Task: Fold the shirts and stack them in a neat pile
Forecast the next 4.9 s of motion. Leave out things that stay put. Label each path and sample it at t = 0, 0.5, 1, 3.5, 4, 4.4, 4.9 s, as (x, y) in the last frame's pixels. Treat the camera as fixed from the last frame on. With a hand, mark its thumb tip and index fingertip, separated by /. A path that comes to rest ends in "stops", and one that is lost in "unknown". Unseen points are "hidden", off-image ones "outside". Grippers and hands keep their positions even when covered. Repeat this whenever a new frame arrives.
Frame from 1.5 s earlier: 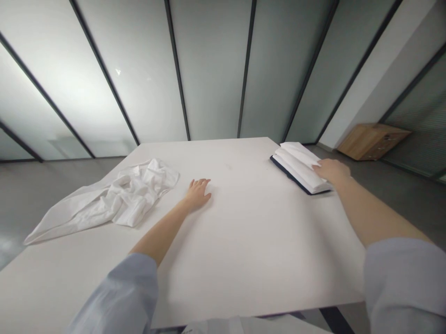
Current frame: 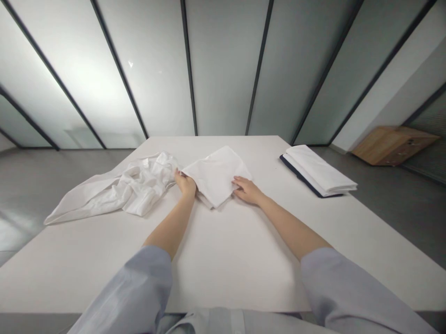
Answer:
white shirt: (216, 174) (225, 177) (229, 178) (223, 178) (226, 184) (224, 186) (179, 134)
left hand: (188, 175)/(182, 166) (233, 208)/(233, 185) (215, 175)/(220, 179) unknown
right hand: (234, 190)/(232, 184) (245, 182)/(242, 181) (254, 173)/(253, 176) (261, 179)/(272, 171) (233, 192)/(233, 194) (250, 177)/(246, 182) (261, 176)/(258, 181)

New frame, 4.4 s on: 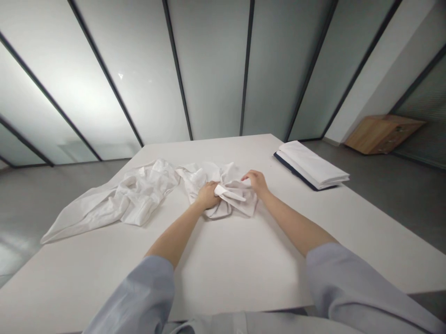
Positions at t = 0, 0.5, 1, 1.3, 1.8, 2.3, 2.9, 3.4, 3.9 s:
white shirt: (222, 188) (172, 140) (130, 188) (128, 193) stops
white shirt: (311, 162) (311, 162) (311, 162) (311, 162) (311, 162) (272, 168) (228, 174) (222, 176) (227, 181)
left hand: (220, 196)/(221, 189) (163, 139)/(159, 131) (158, 189)/(149, 180) (207, 186)/(206, 175) (216, 192)/(215, 187) (216, 192)/(215, 187) (221, 192)/(215, 177) (221, 197)/(218, 189) (204, 177)/(208, 180)
right hand: (247, 177)/(243, 182) (258, 175)/(256, 180) (253, 177)/(253, 183) (258, 174)/(256, 177) (314, 162)/(313, 159) unknown

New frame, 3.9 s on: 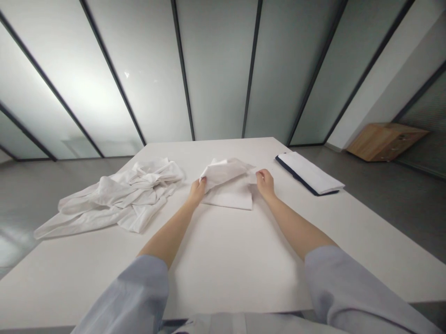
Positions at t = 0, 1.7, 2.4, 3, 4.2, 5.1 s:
white shirt: (229, 182) (226, 192) (233, 186) (228, 190) (141, 149) (124, 184)
left hand: (205, 177)/(209, 181) (214, 196)/(219, 189) (193, 180)/(196, 183) (219, 199)/(218, 178) (147, 152)/(138, 140) (208, 190)/(206, 183)
right hand: (255, 173)/(252, 176) (241, 178)/(236, 183) unknown

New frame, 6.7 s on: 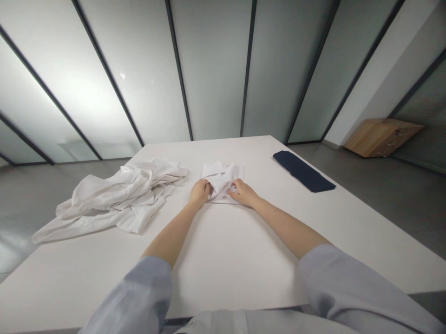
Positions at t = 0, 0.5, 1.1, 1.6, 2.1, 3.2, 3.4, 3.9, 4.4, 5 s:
white shirt: (222, 181) (218, 180) (229, 184) (231, 189) (226, 192) (225, 195) (226, 193) (186, 157) (155, 177) (152, 176)
left hand: (207, 185)/(210, 188) (173, 180)/(174, 175) (209, 191)/(207, 182) (212, 195)/(218, 189) (202, 189)/(208, 180) unknown
right hand: (228, 193)/(228, 186) (241, 187)/(247, 187) (258, 176)/(256, 175) (224, 200)/(222, 203) (237, 185)/(234, 184) (227, 186)/(228, 196) (244, 172)/(240, 184) (258, 172)/(255, 180) (255, 174)/(254, 181) (266, 171)/(264, 171)

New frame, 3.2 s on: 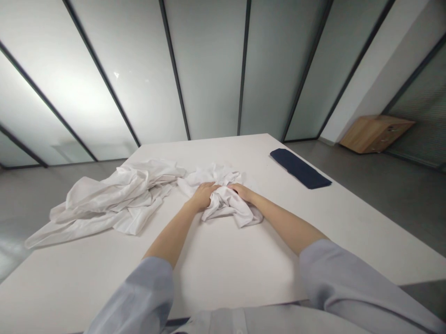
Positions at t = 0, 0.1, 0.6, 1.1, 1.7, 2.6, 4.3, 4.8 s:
white shirt: (223, 194) (224, 192) (183, 157) (152, 178) (149, 176) stops
navy shirt: (300, 168) (300, 168) (300, 168) (300, 168) (300, 168) (232, 174) (214, 186) (220, 183)
right hand: (225, 185)/(226, 195) (242, 171)/(238, 183) (256, 170)/(253, 179) (253, 172)/(252, 180) (264, 170)/(262, 169) (238, 188)/(241, 184) (228, 190)/(228, 184) (236, 184)/(236, 182)

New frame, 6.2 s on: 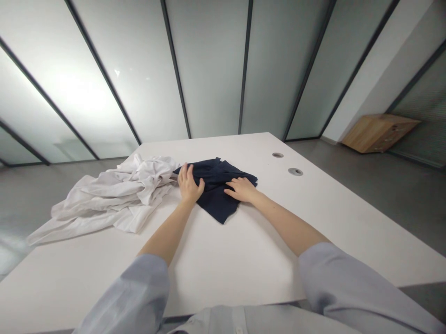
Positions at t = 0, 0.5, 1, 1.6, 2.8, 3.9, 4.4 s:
navy shirt: (216, 186) (216, 190) (222, 190) (221, 191) (233, 182) (230, 191) (194, 147)
left hand: (201, 180)/(192, 165) (199, 176)/(200, 178) (213, 190)/(214, 183) (214, 193)/(215, 173) (190, 179)/(185, 167) unknown
right hand: (225, 191)/(226, 187) (226, 196)/(225, 187) (234, 185)/(235, 180) (232, 187)/(228, 186) (260, 172)/(266, 172) (256, 165)/(247, 178) (261, 166)/(257, 176)

